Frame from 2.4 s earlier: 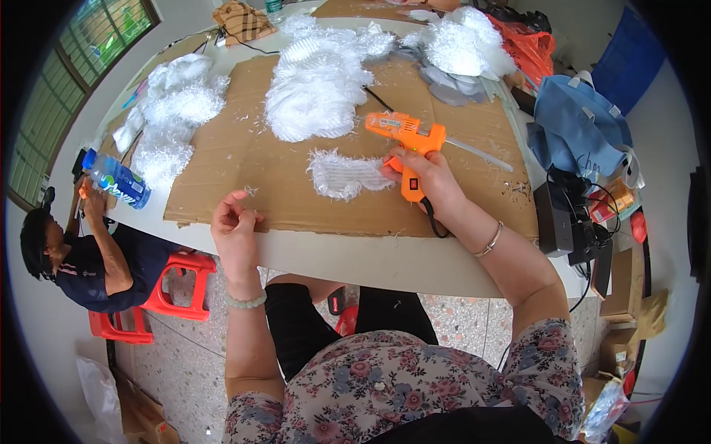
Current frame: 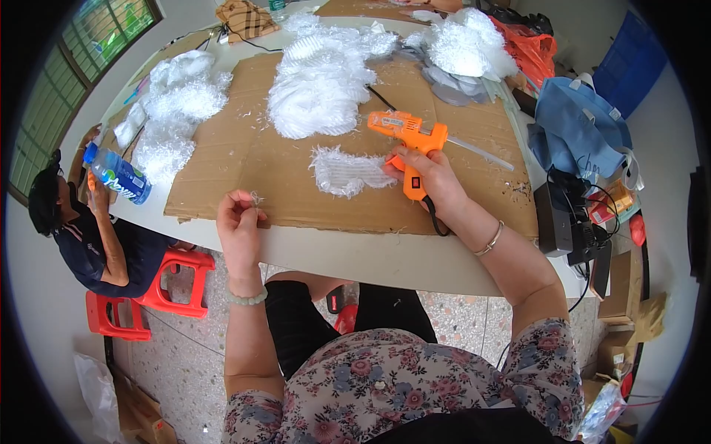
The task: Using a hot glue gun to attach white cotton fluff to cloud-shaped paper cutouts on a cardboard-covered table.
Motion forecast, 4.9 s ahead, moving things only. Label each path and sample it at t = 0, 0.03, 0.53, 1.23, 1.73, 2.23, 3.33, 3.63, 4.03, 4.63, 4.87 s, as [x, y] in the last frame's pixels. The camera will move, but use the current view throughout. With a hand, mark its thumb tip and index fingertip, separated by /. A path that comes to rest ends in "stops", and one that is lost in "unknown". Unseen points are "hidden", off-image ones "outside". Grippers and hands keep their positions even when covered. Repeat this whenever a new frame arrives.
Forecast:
left hand: [253, 208]/[250, 196] [253, 208]/[250, 196] [252, 209]/[250, 197] [257, 204]/[251, 194] [264, 202]/[258, 196] [256, 198]/[261, 195] [245, 205]/[255, 213] [244, 201]/[254, 210] [249, 196]/[260, 211] [267, 200]/[266, 197] [266, 200]/[263, 197]

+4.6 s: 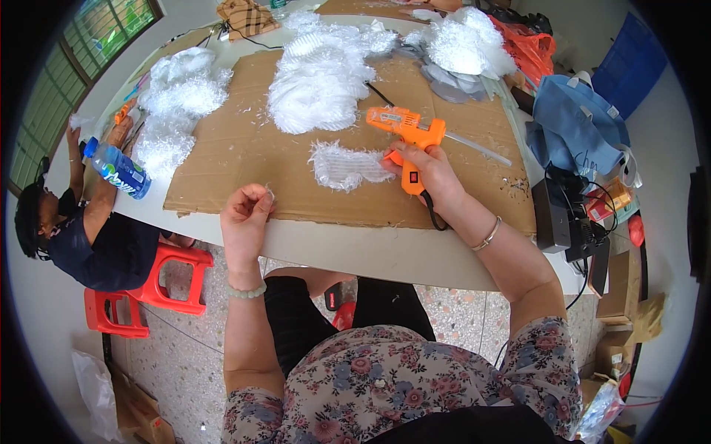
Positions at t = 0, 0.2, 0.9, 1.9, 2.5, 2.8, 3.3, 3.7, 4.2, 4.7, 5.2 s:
orange hot glue gun: [413, 130] [414, 129] [430, 116] [428, 118] [426, 119] [425, 119] [425, 119] [427, 118] [403, 134] [414, 130] [456, 154]
left hand: [266, 194]/[266, 190] [265, 194]/[263, 190] [261, 194]/[264, 190] [258, 190]/[261, 186] [261, 193]/[259, 187] [261, 192]/[259, 187] [257, 194]/[257, 188] [256, 188]/[260, 183] [318, 193]/[330, 206] [343, 194]/[351, 184] [339, 163]/[350, 163]
right hand: [403, 144]/[393, 144] [403, 144]/[394, 145] [421, 131]/[408, 132] [416, 133]/[405, 134] [415, 136]/[404, 136] [415, 136]/[404, 136] [415, 136]/[404, 137] [416, 135]/[404, 134] [387, 176]/[378, 153] [397, 165]/[389, 145] [450, 182]/[446, 174]

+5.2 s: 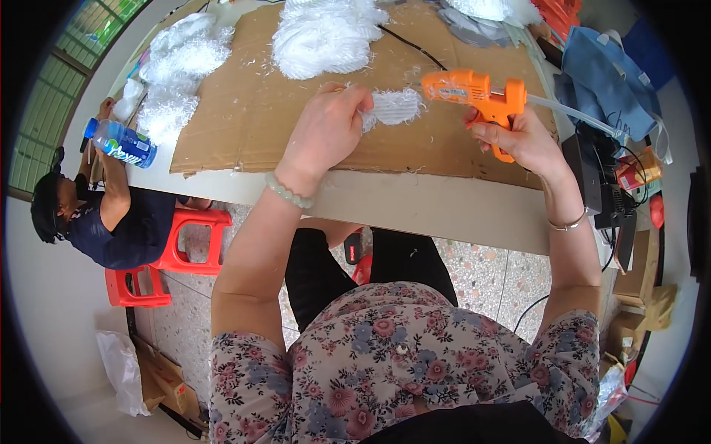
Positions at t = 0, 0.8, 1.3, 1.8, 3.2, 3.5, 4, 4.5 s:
orange hot glue gun: [480, 95] [468, 102] [468, 105] [467, 112] [455, 99] [472, 85] [487, 82] [484, 81]
left hand: [350, 106]/[362, 106] [358, 105]/[366, 104] [356, 105]/[364, 106] [356, 106]/[364, 107] [349, 103]/[360, 97] [365, 109]/[362, 101] [383, 126]/[382, 109] [376, 113]/[373, 111]
right hand: [474, 126]/[470, 117] [468, 131]/[472, 123] [468, 134]/[475, 126] [467, 139]/[475, 129] [452, 131]/[456, 125] [465, 111]/[462, 113] [483, 92]/[473, 100] [476, 96]/[467, 101]

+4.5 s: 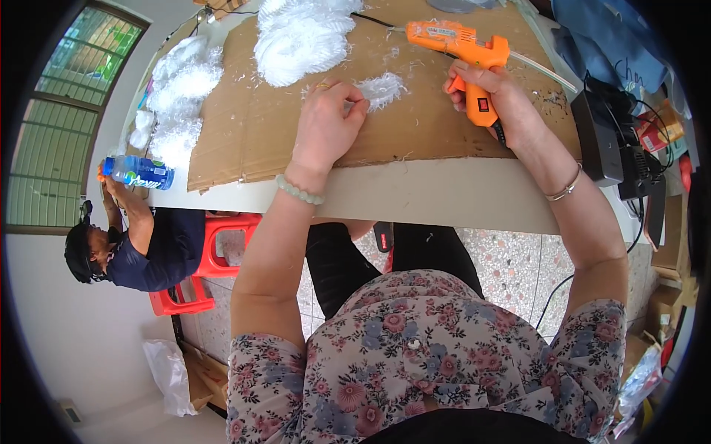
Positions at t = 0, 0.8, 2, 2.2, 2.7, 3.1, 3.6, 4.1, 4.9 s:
orange hot glue gun: [467, 49] [467, 49] [472, 44] [470, 44] [410, 31] [401, 36] [402, 36] [393, 42] [394, 45]
left hand: [363, 104]/[359, 102] [373, 92]/[368, 83] [371, 100]/[377, 97] [372, 103]/[375, 98] [379, 116]/[377, 98] [334, 89]/[337, 85] [394, 146]/[383, 113] [362, 113]/[362, 106] [377, 148]/[361, 117]
right hand: [460, 67]/[452, 74] [460, 67]/[454, 75] [463, 61]/[458, 71] [462, 63]/[454, 70] [398, 46]/[390, 48] [388, 50]/[384, 50] [388, 51]/[384, 52] [379, 64]/[375, 64] [381, 63]/[376, 65]

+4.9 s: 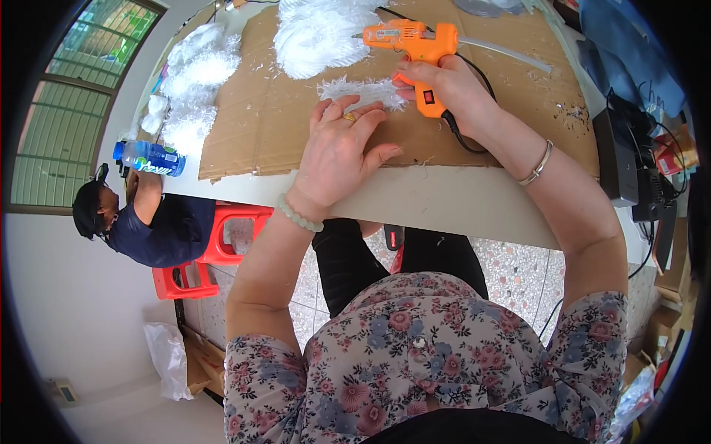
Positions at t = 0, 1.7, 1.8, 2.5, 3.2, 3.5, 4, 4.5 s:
orange hot glue gun: [418, 46] [428, 31] [428, 29] [411, 44] [452, 26] stops
left hand: [395, 150]/[380, 116] [294, 99]/[298, 85] [287, 99]/[289, 84] [296, 81]/[294, 74] [300, 107]/[287, 87] [305, 128]/[291, 111] [310, 135]/[299, 122] [305, 134]/[293, 122]
right hand: [404, 63]/[398, 64] [407, 51]/[403, 51] [408, 49]/[403, 49] [399, 71]/[395, 67] [436, 42]/[431, 39] [441, 39]/[436, 40] stops

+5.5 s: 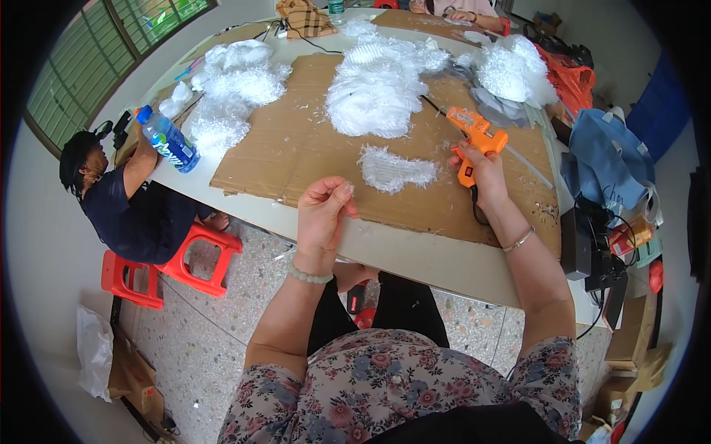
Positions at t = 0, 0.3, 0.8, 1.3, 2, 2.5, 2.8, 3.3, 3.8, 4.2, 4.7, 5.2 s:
orange hot glue gun: [478, 132] [478, 132] [476, 132] [470, 133] [471, 133] [471, 132] [460, 137] [466, 137] [470, 139] [470, 141] [471, 146] [468, 148]
white fluffy cloud-shaped cutout: [394, 170] [394, 170] [394, 170] [394, 170] [394, 170] [394, 170] [399, 171] [401, 170] [368, 157] [235, 117] [189, 83] hidden
left hand: [346, 186]/[346, 182] [349, 184]/[348, 178] [395, 44]/[407, 25] [379, 68]/[384, 58] [370, 145]/[371, 143] [363, 130]/[360, 123] [370, 165]/[356, 155] [379, 165]/[368, 143] [348, 151]/[348, 121] [226, 104]/[217, 93] [173, 90]/[169, 80] [199, 122]/[194, 120]
right hand: [465, 143]/[461, 141] [464, 143]/[461, 141] [461, 142]/[457, 141] [457, 147]/[450, 146] [457, 144]/[453, 143] [457, 141]/[453, 142] [448, 147]/[445, 145] [450, 150]/[446, 146] [454, 150]/[452, 146] [457, 150]/[454, 147] [462, 158]/[460, 155] [460, 161]/[458, 157]

